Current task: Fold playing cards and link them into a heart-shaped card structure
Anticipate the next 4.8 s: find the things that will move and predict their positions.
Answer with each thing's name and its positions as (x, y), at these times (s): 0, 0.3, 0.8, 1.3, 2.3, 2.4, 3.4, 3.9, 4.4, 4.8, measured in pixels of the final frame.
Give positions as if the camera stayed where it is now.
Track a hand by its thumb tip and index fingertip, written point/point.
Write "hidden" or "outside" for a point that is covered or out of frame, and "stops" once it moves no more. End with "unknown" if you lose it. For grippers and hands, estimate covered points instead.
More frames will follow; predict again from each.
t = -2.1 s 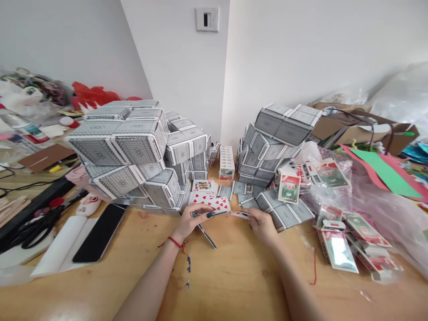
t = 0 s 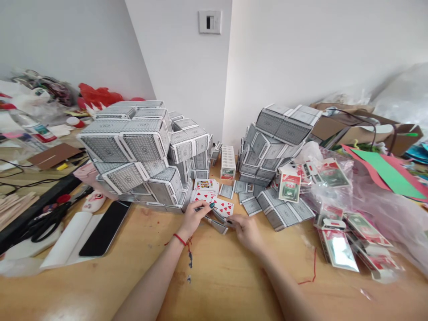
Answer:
chain of linked playing cards: (211, 220) (210, 222) (212, 227) (216, 226) (225, 236) (225, 237) (228, 240) (220, 234) stops
folded gray-backed playing card: (223, 218) (224, 213) (225, 214) (226, 214) (230, 223) (229, 224) (239, 228) (231, 224) (227, 224) (227, 226)
left hand: (211, 206)/(211, 212) (212, 207)/(213, 209) (215, 214)/(217, 211) (215, 211)/(218, 210) (221, 210)/(222, 203) (221, 209)/(222, 203) (217, 213)/(223, 215) (217, 210)/(219, 215) (223, 212)/(221, 221) (223, 213)/(220, 223)
right hand: (236, 223)/(224, 221) (237, 217)/(232, 218) (240, 213)/(236, 216) (238, 214)/(236, 218) (232, 211)/(226, 206) (230, 211)/(226, 205) (232, 207)/(227, 214) (226, 214)/(225, 219) (223, 220)/(218, 219) (224, 218)/(219, 217)

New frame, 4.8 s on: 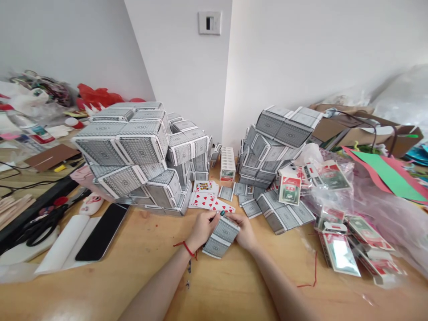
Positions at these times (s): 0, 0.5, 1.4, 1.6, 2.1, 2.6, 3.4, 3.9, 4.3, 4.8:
chain of linked playing cards: (219, 240) (221, 238) (220, 225) (217, 225) (223, 219) (229, 225) (223, 249) stops
folded gray-backed playing card: (227, 230) (226, 228) (208, 212) (205, 213) (223, 212) (228, 214) (220, 222) stops
red hearts playing card: (225, 207) (225, 207) (235, 202) (243, 201) (241, 200) (238, 199) (236, 204) (234, 193) (227, 197) (226, 197)
left hand: (222, 216)/(219, 227) (218, 214)/(215, 226) (208, 211)/(206, 214) (206, 214)/(201, 220) (225, 229)/(220, 211) (220, 225)/(223, 213) (217, 216)/(217, 219) stops
right hand: (223, 222)/(218, 221) (227, 215)/(223, 217) (239, 209)/(241, 217) (246, 205)/(246, 211) (241, 207)/(241, 207) (240, 207)/(241, 211) (242, 208)/(240, 211) (236, 201)/(236, 199) (229, 203)/(227, 200) (232, 201)/(228, 203)

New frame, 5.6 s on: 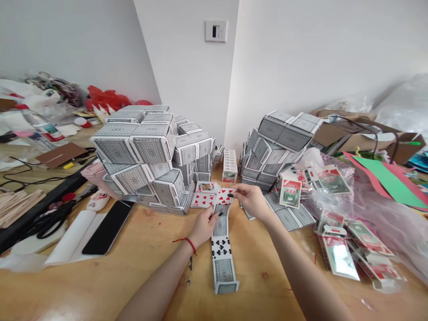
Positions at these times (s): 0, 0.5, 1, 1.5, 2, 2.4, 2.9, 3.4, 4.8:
chain of linked playing cards: (221, 248) (222, 248) (214, 247) (212, 249) (212, 250) (211, 248) (209, 253) (213, 236) (215, 226)
folded gray-backed playing card: (221, 222) (220, 224) (219, 218) (219, 219) (219, 220) (217, 220) (216, 221) (225, 208) (231, 219)
red hearts playing card: (225, 196) (224, 198) (227, 194) (226, 195) (228, 197) (228, 199) (227, 201) (245, 198) (248, 213)
left hand: (219, 214)/(218, 217) (218, 215)/(218, 217) (220, 213)/(224, 210) (215, 206)/(226, 216) (215, 208)/(227, 218) (215, 208)/(227, 213) (213, 209)/(228, 217) (220, 218)/(225, 206) (217, 222)/(224, 210)
right hand: (233, 194)/(228, 191) (232, 195)/(225, 194) (235, 193)/(230, 193) (236, 193)/(229, 195) (237, 195)/(230, 199) (232, 194)/(228, 199) (231, 197)/(224, 204) (254, 199)/(242, 196) (250, 211)/(253, 217)

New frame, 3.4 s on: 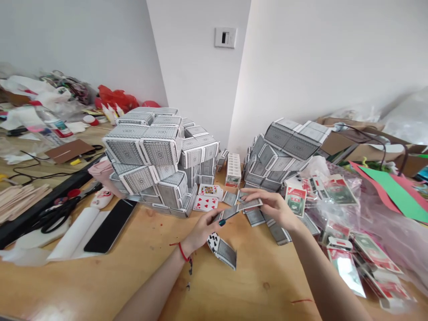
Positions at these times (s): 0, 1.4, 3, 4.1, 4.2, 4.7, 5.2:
chain of linked playing cards: (215, 242) (217, 231) (217, 230) (224, 250) (224, 261) (219, 267) (221, 271)
folded gray-backed playing card: (229, 213) (234, 225) (232, 225) (226, 223) (224, 229) (220, 236) (221, 239)
red hearts playing card: (249, 205) (252, 219) hidden (229, 195) (224, 200) (222, 204) (222, 210)
left hand: (224, 223)/(228, 212) (220, 227)/(227, 215) (219, 222)/(225, 215) (224, 216)/(228, 211) (222, 215)/(222, 204) (219, 215)/(218, 201) (219, 216)/(219, 214)
right hand: (259, 206)/(246, 202) (254, 218)/(256, 224) unknown

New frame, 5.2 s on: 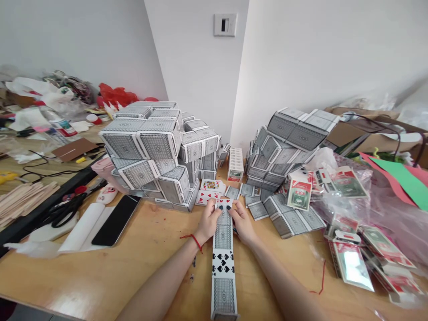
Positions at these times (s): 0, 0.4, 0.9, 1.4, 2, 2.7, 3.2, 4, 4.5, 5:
chain of linked playing cards: (223, 263) (229, 264) (222, 266) (212, 269) (218, 264) (211, 248) (210, 252) (212, 258) (207, 258) (208, 257)
folded gray-backed playing card: (223, 233) (229, 233) (225, 234) (220, 238) (221, 235) (218, 225) (214, 224) (215, 227) stops
red hearts playing card: (224, 204) (227, 207) (228, 210) (226, 217) (224, 214) (230, 207) (223, 202) (223, 203) (227, 204) (228, 204)
folded gray-backed playing card: (258, 210) (258, 210) (258, 210) (258, 210) (258, 210) (258, 210) (258, 206) (239, 207) (245, 208) (245, 208)
left hand: (221, 210)/(221, 208) (224, 213)/(226, 208) (221, 212)/(224, 213) (219, 214)/(225, 217) (224, 211)/(221, 216) (223, 208)/(229, 204) (219, 204)/(223, 201) stops
right hand: (228, 208)/(228, 206) (233, 208)/(233, 206) (236, 205)/(229, 209) (230, 213)/(229, 222) (227, 214)/(225, 219) (239, 205)/(238, 204) (254, 213)/(249, 204) (239, 207)/(242, 203) (244, 208)/(244, 203) (243, 211)/(239, 203)

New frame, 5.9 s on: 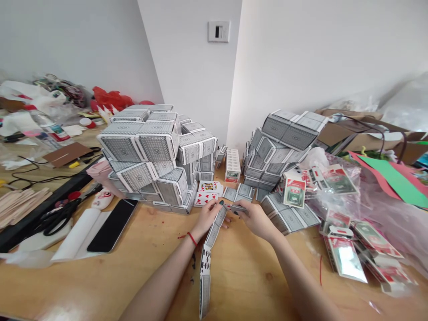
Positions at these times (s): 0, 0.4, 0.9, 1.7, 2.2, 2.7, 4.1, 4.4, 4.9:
folded gray-backed playing card: (214, 231) (215, 230) (216, 231) (216, 232) (215, 232) (214, 232) (209, 233) (204, 233) (204, 234)
folded gray-backed playing card: (237, 209) (236, 208) (236, 208) (233, 209) (231, 209) (230, 207) (225, 206) (219, 207) (215, 206)
left hand: (224, 206)/(223, 207) (224, 206)/(223, 209) (225, 206)/(223, 209) (225, 207)/(224, 211) (226, 208)/(227, 211) (225, 210)/(227, 207) (218, 209)/(220, 205) (212, 206)/(214, 206) (209, 204)/(209, 209)
right hand: (240, 212)/(232, 210) (242, 212)/(230, 207) (243, 212)/(231, 208) (242, 213)/(233, 212) (237, 213)/(233, 214) (240, 215)/(232, 209) (242, 201)/(232, 205) (229, 207)/(220, 203) (221, 209)/(213, 206)

